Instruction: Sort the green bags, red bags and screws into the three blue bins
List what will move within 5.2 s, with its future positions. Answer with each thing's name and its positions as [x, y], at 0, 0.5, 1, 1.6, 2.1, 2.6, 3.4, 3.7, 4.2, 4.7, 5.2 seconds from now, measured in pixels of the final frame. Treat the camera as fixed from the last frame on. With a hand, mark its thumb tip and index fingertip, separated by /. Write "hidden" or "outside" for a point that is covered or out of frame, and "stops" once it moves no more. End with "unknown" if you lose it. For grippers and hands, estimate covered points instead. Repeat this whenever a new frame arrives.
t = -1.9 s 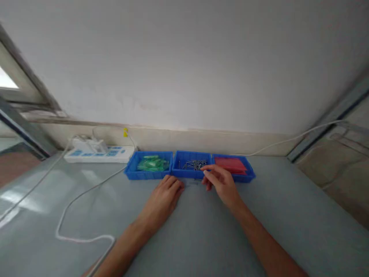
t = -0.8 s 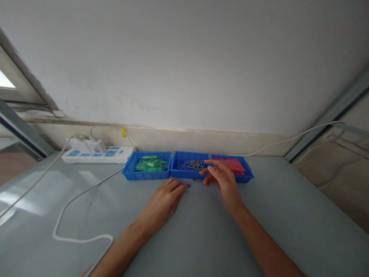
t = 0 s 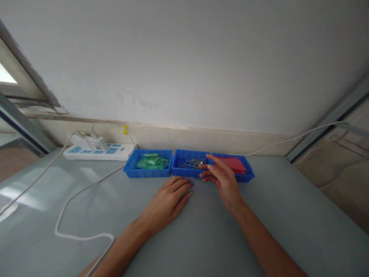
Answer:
left hand: [190, 195]/[195, 188] [191, 198]/[198, 190] [191, 197]/[198, 191] [190, 198]/[196, 193] [190, 198]/[195, 192] [189, 197]/[195, 192] [189, 196]/[194, 195] [187, 196]/[192, 194] [187, 194]/[192, 194] [186, 194]/[190, 193] [174, 179]/[177, 167]
right hand: [208, 165]/[206, 157] [206, 183]/[198, 180] [205, 187]/[196, 183] [195, 186]/[192, 185] [202, 169]/[202, 161] [199, 184]/[197, 181] [199, 171]/[200, 174] [203, 186]/[202, 185] [204, 187]/[202, 186] [199, 160]/[200, 160] [207, 172]/[202, 171]

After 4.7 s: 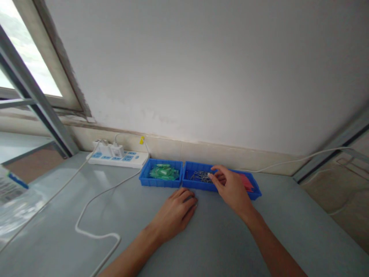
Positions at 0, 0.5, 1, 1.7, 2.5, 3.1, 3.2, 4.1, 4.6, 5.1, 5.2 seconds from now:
blue plastic bin: [199, 176] [199, 176] [199, 176] [203, 178] [205, 183] [205, 185] [205, 187] [206, 190] [208, 190] stops
pile of screws: [201, 176] [201, 176] [201, 176] [201, 176] [206, 184] [207, 186] [206, 187] [205, 193] [207, 197] [211, 210] [209, 216]
left hand: [195, 206]/[199, 205] [186, 190]/[188, 179] [187, 192]/[192, 184] [188, 199]/[188, 200] [191, 202]/[187, 208] [191, 191]/[184, 203] [190, 191]/[185, 200] [190, 197]/[182, 197] [189, 198]/[181, 201] stops
right hand: [210, 174]/[210, 174] [216, 186]/[211, 184] [218, 186]/[215, 186] [210, 196]/[206, 187] [210, 197]/[213, 197] [211, 196]/[212, 197] [212, 197]/[212, 199] [222, 191]/[228, 193] [219, 199]/[219, 177] [216, 199]/[220, 181] [216, 198]/[219, 180]

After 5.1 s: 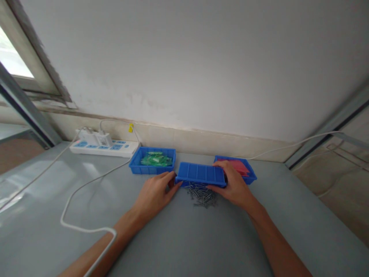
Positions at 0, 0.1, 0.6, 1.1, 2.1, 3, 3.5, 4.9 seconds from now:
blue plastic bin: [201, 175] [201, 175] [200, 175] [197, 167] [197, 164] stops
blue plastic bin: [153, 161] [153, 161] [153, 161] [153, 161] [153, 161] [181, 162] [197, 163] [148, 152]
pile of screws: [202, 195] [200, 207] stops
bunch of green bags: [156, 159] [156, 159] [156, 159] [156, 159] [156, 159] [180, 161] [200, 164] [194, 208]
left hand: [180, 183]/[174, 188] [180, 183]/[174, 188] [181, 178]/[180, 181] [180, 184]/[177, 192] [169, 171]/[168, 172] [176, 181]/[172, 175] [183, 177]/[165, 164] [133, 150]/[141, 142]
right hand: [208, 186]/[212, 167] [208, 185]/[211, 167] [218, 164]/[214, 161] [212, 157]/[209, 155] [211, 179]/[209, 177] [210, 171]/[210, 166] [211, 172]/[215, 164] [202, 180]/[200, 176]

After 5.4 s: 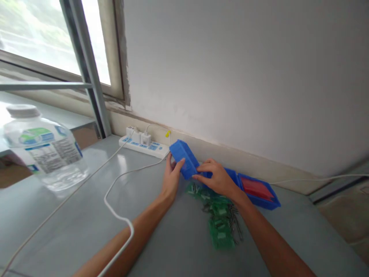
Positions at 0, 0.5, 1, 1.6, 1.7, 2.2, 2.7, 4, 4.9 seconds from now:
blue plastic bin: [258, 192] [258, 192] [258, 192] [258, 192] [258, 192] [260, 190] [281, 204] [265, 190] [270, 192]
bunch of green bags: [219, 217] [219, 217] [219, 217] [220, 230] [235, 228] stops
bunch of red bags: [257, 189] [257, 189] [257, 189] [257, 189] [257, 189] [257, 189] [273, 203] [220, 179] [206, 181]
left hand: [183, 159]/[177, 152] [189, 171]/[196, 167] [187, 173]/[194, 171] [196, 179]/[201, 175] [200, 179]/[204, 174] [231, 197]/[237, 186] [219, 199]/[225, 193] [221, 183]/[222, 177] [211, 167]/[202, 157]
right hand: [193, 178]/[193, 176] [196, 181]/[192, 177] [212, 185]/[208, 179] [201, 206]/[198, 201] [224, 189]/[220, 186] [261, 202]/[267, 177] [288, 216]/[293, 177] [270, 199]/[273, 178] [239, 205]/[233, 200]

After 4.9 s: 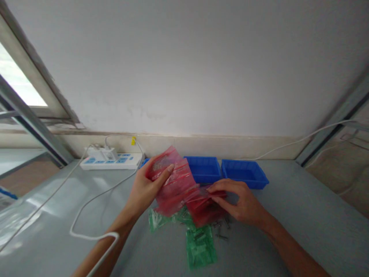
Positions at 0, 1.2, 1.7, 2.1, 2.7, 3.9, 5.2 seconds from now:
bunch of red bags: [173, 182] [175, 225] [173, 231] [173, 231] [171, 229] [168, 234] [168, 234]
bunch of red bags: [206, 206] [213, 207] [218, 195] [221, 198] [235, 217] [233, 224] [233, 224]
red bag of small parts: hidden hidden hidden hidden hidden [193, 205] [188, 198]
left hand: [174, 165]/[169, 156] [176, 190]/[181, 186] [185, 189]/[188, 172] [188, 190]/[189, 177] [196, 203]/[210, 202] [179, 178]/[182, 181] [188, 188]/[193, 183]
right hand: [215, 197]/[209, 192] [222, 220]/[201, 191] [224, 193]/[214, 183] [225, 191]/[223, 182] [231, 186]/[227, 180] [219, 167]/[222, 175] [202, 194]/[206, 199]

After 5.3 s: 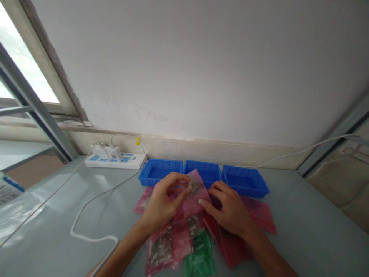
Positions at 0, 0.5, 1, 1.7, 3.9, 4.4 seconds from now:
red bag of small parts: [192, 193] [220, 174] [246, 169] [238, 178] stops
red bag of small parts: hidden [243, 213] [243, 213] [243, 213] [241, 210] [240, 200]
left hand: [189, 187]/[189, 184] [194, 191]/[196, 191] [208, 219]/[215, 208] [224, 205]/[220, 206] [212, 209]/[214, 206] [212, 205]/[216, 196]
right hand: [200, 201]/[204, 201] [229, 173]/[233, 165] [244, 168]/[242, 165] [247, 174]/[245, 174] [259, 233]/[238, 201] [248, 204]/[242, 181]

